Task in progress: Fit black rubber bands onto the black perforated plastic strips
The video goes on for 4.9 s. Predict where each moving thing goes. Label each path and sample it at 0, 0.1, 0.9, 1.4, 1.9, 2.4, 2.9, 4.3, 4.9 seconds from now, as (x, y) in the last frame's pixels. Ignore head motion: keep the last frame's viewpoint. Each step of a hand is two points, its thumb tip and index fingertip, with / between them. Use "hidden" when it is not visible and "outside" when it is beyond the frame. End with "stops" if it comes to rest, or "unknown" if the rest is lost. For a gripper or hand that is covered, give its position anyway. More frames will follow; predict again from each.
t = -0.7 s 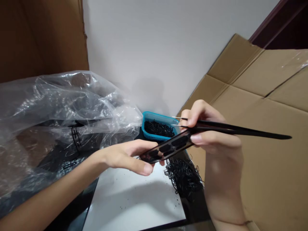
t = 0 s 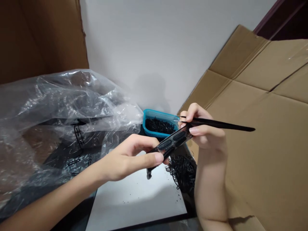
black perforated plastic strip: (168, 146) (164, 149) (157, 153) (156, 153) (156, 156) (151, 160) (151, 157) (152, 159) (150, 162)
black two-pronged hook tool: (216, 124) (216, 126) (213, 179) (211, 180) (224, 170) (193, 145) (216, 184) (198, 147) (192, 146)
left hand: (167, 156)/(166, 166) (165, 150)/(162, 163) (159, 148)/(146, 163) (159, 150)/(142, 167) (157, 154)/(139, 169) (159, 152)/(140, 169) (156, 151)/(138, 169) (155, 155)/(135, 171) (157, 154)/(136, 171)
right hand: (190, 131)/(191, 122) (189, 132)/(190, 122) (173, 166)/(184, 160) (175, 167)/(181, 167) (179, 160)/(185, 158) (182, 149)/(185, 148) (184, 164)/(189, 167) (179, 155)/(187, 147) (182, 156)/(186, 151)

